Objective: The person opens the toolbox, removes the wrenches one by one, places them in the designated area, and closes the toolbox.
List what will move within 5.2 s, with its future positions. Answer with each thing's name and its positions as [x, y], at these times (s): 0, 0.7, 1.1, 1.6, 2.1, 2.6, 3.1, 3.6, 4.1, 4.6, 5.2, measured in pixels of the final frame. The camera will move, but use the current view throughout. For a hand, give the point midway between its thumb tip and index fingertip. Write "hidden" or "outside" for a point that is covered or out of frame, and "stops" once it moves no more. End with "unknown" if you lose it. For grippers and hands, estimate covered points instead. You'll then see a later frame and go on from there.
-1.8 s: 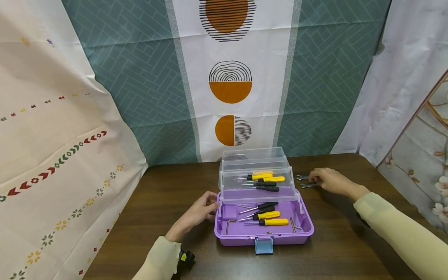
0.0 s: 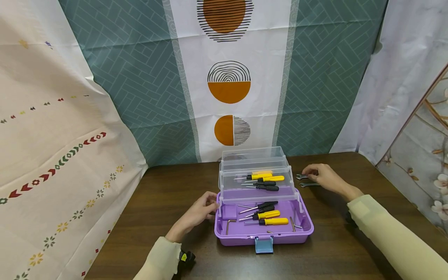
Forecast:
left hand: [217, 201] [217, 201] [217, 201] [217, 201] [214, 195] [209, 180] [214, 171] [218, 170] [220, 171] [220, 170] [219, 167]
right hand: [304, 175] [294, 165] [290, 164] [289, 164] unknown

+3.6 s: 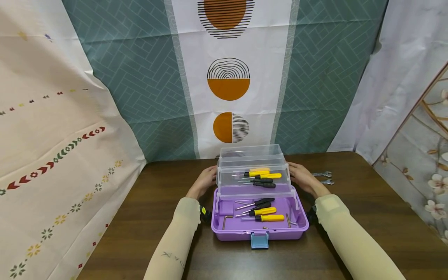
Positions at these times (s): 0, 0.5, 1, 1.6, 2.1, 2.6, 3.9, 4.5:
left hand: [216, 167] [218, 168] [218, 167] [218, 164] [216, 160] [215, 158] [212, 158] [211, 159]
right hand: [282, 164] [280, 165] [280, 164] [281, 162] [282, 155] [284, 152] [289, 151] [294, 149]

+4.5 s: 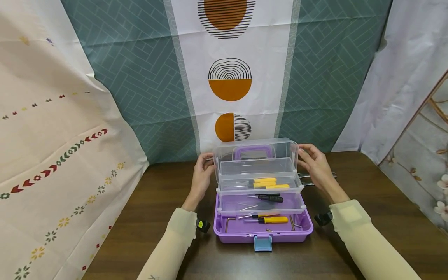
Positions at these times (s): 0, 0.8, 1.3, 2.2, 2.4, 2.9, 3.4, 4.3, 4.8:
left hand: [213, 161] [212, 160] [211, 161] [210, 153] [220, 149] [228, 156] [228, 158] [229, 163] [230, 164]
right hand: [296, 149] [297, 150] [299, 152] [301, 155] [301, 156] [302, 157] [297, 151] [289, 161] [290, 164]

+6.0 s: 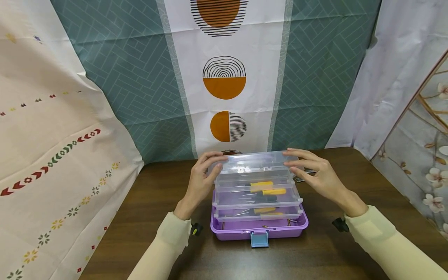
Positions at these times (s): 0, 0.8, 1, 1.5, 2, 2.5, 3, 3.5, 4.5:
purple toolbox with clear lid: [256, 196] [257, 199] [257, 199] [258, 202] [258, 202] [259, 204] stops
left hand: [222, 162] [222, 168] [222, 169] [223, 179] [224, 191] [225, 206] [225, 217] [227, 224] [237, 223]
right hand: [287, 169] [289, 167] [289, 168] [292, 178] [294, 191] [295, 205] [296, 216] [295, 221] [293, 219]

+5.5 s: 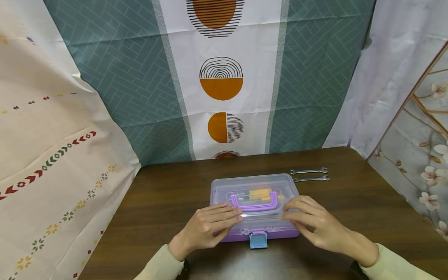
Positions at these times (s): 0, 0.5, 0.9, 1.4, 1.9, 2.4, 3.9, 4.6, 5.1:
right hand: [284, 222] [273, 239] [266, 252] [259, 261] [256, 262] [255, 259] [253, 257] [255, 246] [255, 241]

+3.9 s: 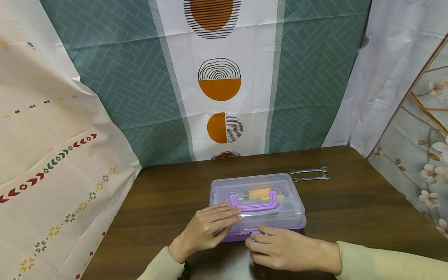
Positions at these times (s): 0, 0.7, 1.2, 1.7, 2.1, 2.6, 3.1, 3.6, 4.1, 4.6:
right hand: [253, 256] [254, 246] [254, 240] [253, 238] [254, 239] [253, 241] [254, 245] stops

